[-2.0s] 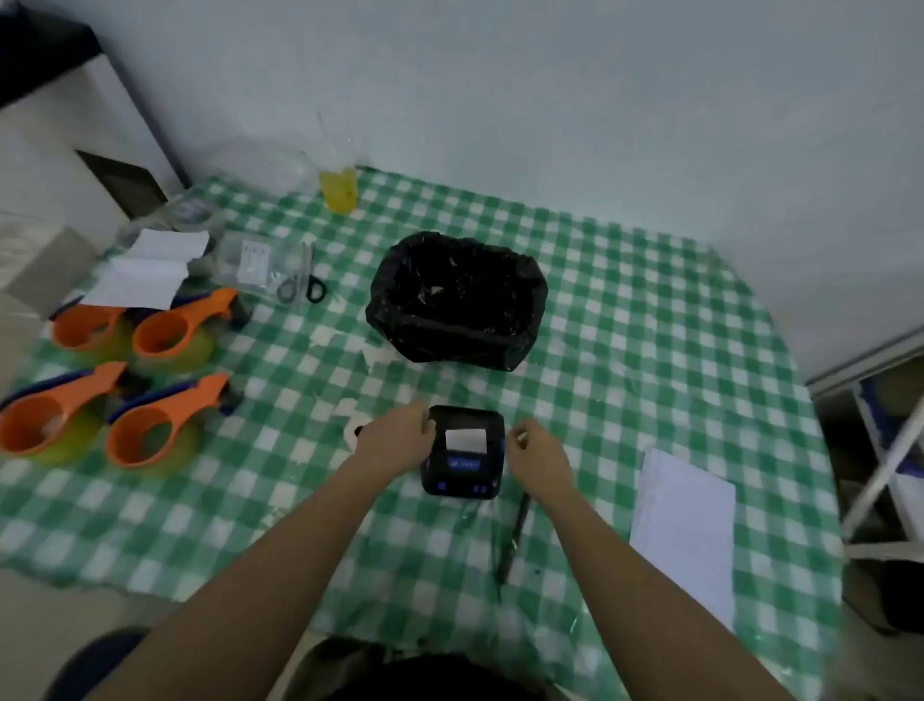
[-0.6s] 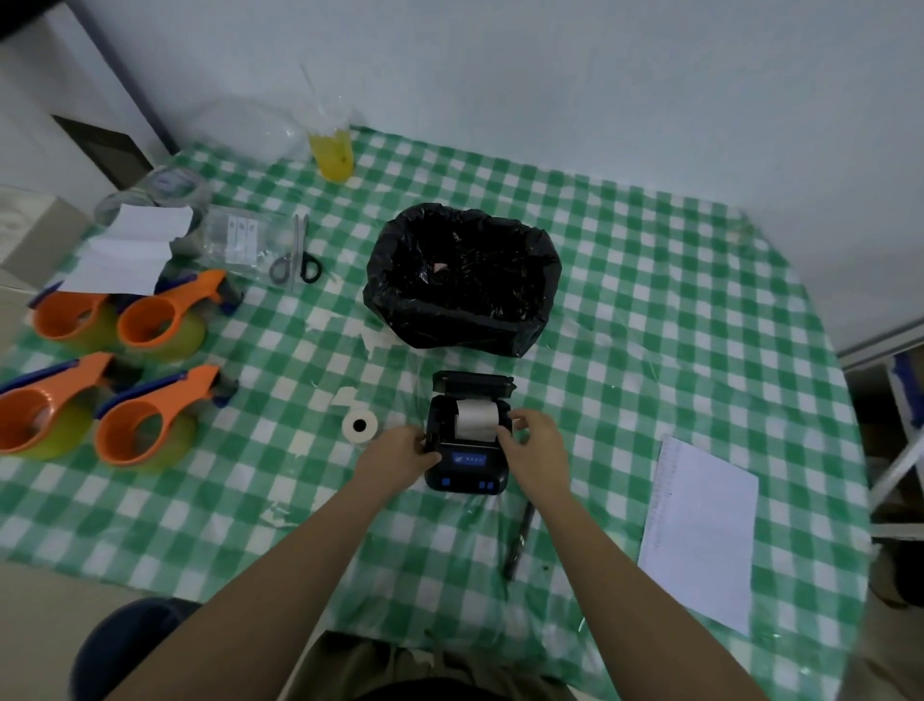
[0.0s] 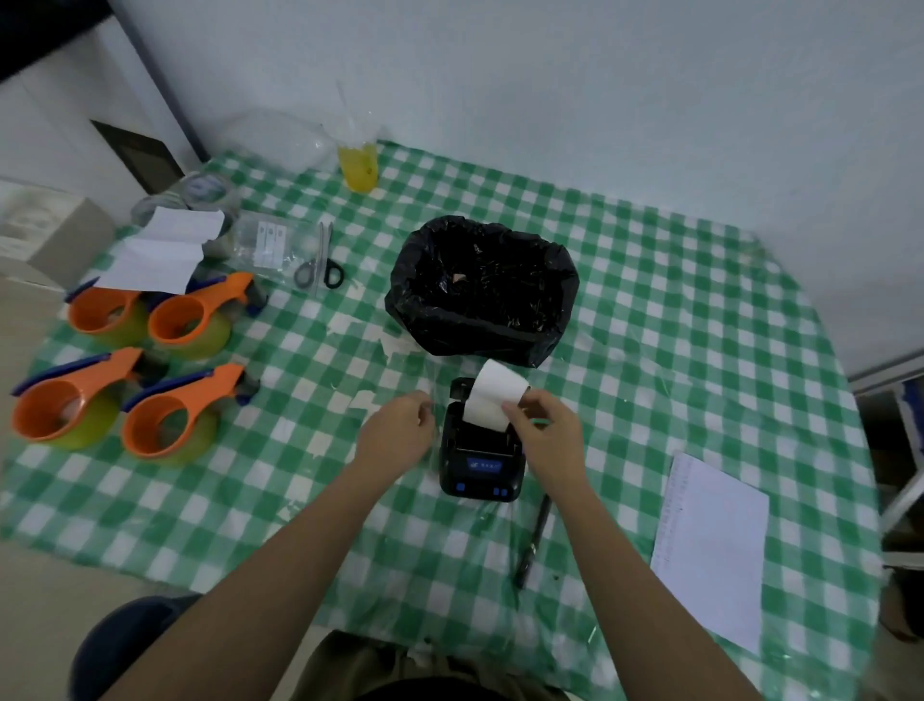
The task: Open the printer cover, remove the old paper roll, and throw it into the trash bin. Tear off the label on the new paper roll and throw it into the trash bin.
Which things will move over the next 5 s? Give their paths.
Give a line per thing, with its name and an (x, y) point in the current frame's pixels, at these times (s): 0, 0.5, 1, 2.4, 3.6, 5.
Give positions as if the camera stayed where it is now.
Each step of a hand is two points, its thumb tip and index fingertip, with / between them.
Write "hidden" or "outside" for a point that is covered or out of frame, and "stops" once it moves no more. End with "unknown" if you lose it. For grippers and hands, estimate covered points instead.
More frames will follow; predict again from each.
used white paper roll: (498, 387) (478, 291) (456, 296) stops
new white paper roll: (378, 434) (378, 434) (366, 411) (485, 373) (488, 396) (538, 287)
small red-bordered label: hidden hidden hidden (477, 371) (476, 389) (469, 278)
left hand: (424, 406)/(430, 398) (400, 384)/(398, 378) (385, 448)/(385, 413) (471, 359)/(471, 349) (473, 367)/(474, 369) (460, 267)/(459, 268)
right hand: (508, 404)/(508, 406) (486, 299)/(500, 283) (463, 375)/(451, 371) (492, 376)/(499, 346) (494, 382)/(494, 361) (547, 290)/(549, 290)

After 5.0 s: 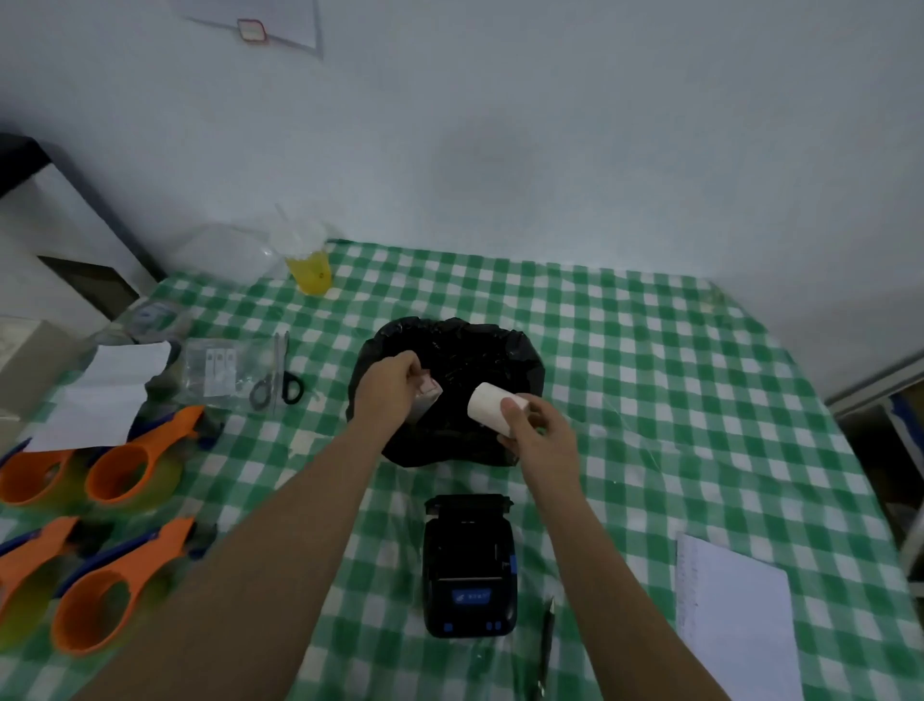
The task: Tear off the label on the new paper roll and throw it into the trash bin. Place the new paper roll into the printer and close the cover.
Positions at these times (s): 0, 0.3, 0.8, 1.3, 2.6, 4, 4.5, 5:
new white paper roll: (495, 408) (490, 398) (489, 440) (481, 529) (480, 571) (480, 548) (476, 547) (471, 551)
left hand: (416, 377)/(415, 378) (417, 377)/(408, 378) (481, 435)/(480, 407) (475, 540)/(467, 500) (436, 569)/(437, 555) (458, 550)/(456, 536) (453, 598)/(448, 592) (429, 516)/(442, 486)
right hand: (508, 401)/(511, 395) (502, 391)/(507, 386) (510, 426)/(497, 432) (495, 528)/(487, 532) (490, 579)/(498, 575) (486, 563)/(498, 542) (484, 571)/(486, 571) (481, 590)/(480, 587)

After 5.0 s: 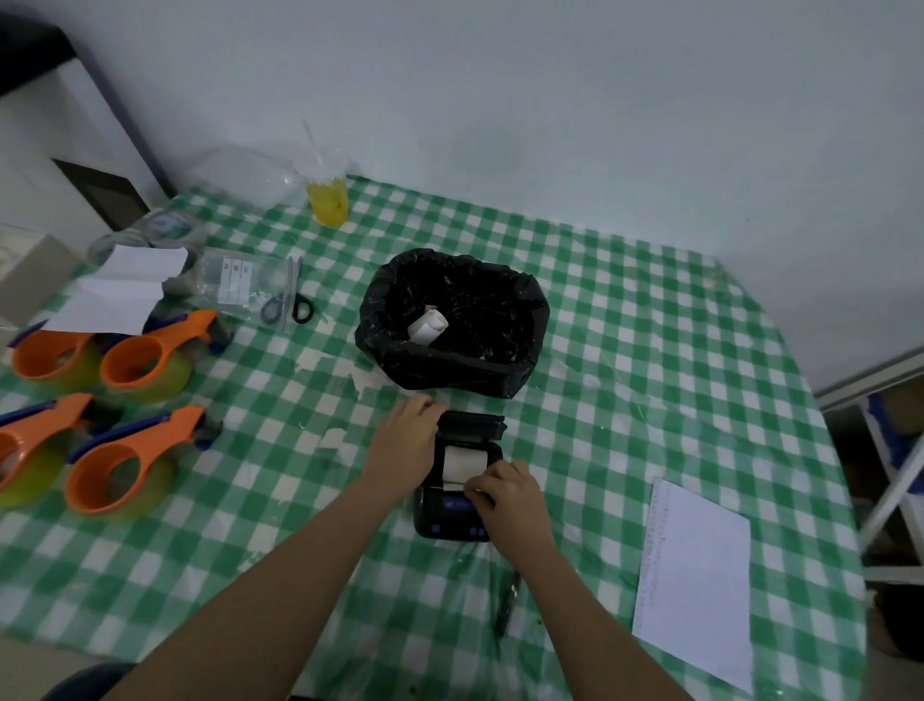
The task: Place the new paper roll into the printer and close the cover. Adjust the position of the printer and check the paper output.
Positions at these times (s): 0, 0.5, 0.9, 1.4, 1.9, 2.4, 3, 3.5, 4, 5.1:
left hand: (430, 424)/(443, 401) (428, 449)/(436, 443) (416, 473)/(427, 466) (428, 466)/(431, 456) (437, 464)/(419, 451) (437, 466)/(413, 453) (438, 537)/(430, 475) (436, 530)/(429, 473) (435, 528)/(426, 481) (435, 531)/(422, 485)
right hand: (470, 498)/(469, 496) (470, 498)/(469, 493) (472, 482)/(472, 476) (491, 468)/(509, 479) (490, 471)/(511, 472) (488, 474)/(515, 482) (510, 540)/(505, 512) (508, 537)/(505, 508) (506, 538)/(504, 510) (501, 542)/(507, 510)

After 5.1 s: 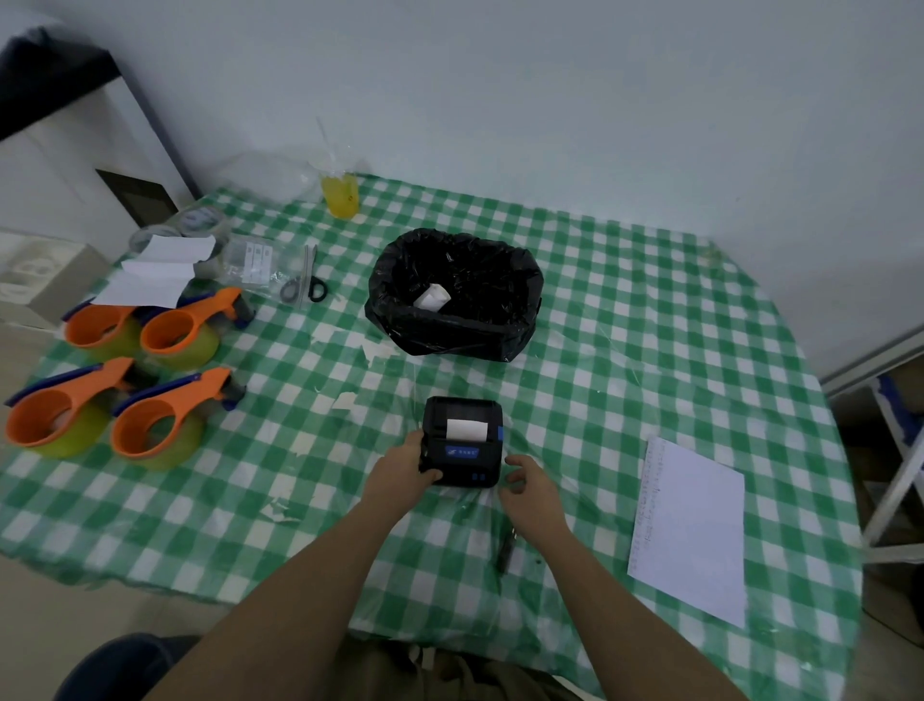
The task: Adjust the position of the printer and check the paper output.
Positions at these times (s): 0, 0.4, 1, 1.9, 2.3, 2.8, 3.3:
left hand: (438, 474)/(426, 435) (437, 473)/(425, 433) (438, 474)/(426, 434) (438, 474)/(426, 434) (438, 474)/(429, 431) (414, 467)/(403, 443) (414, 469)/(408, 452)

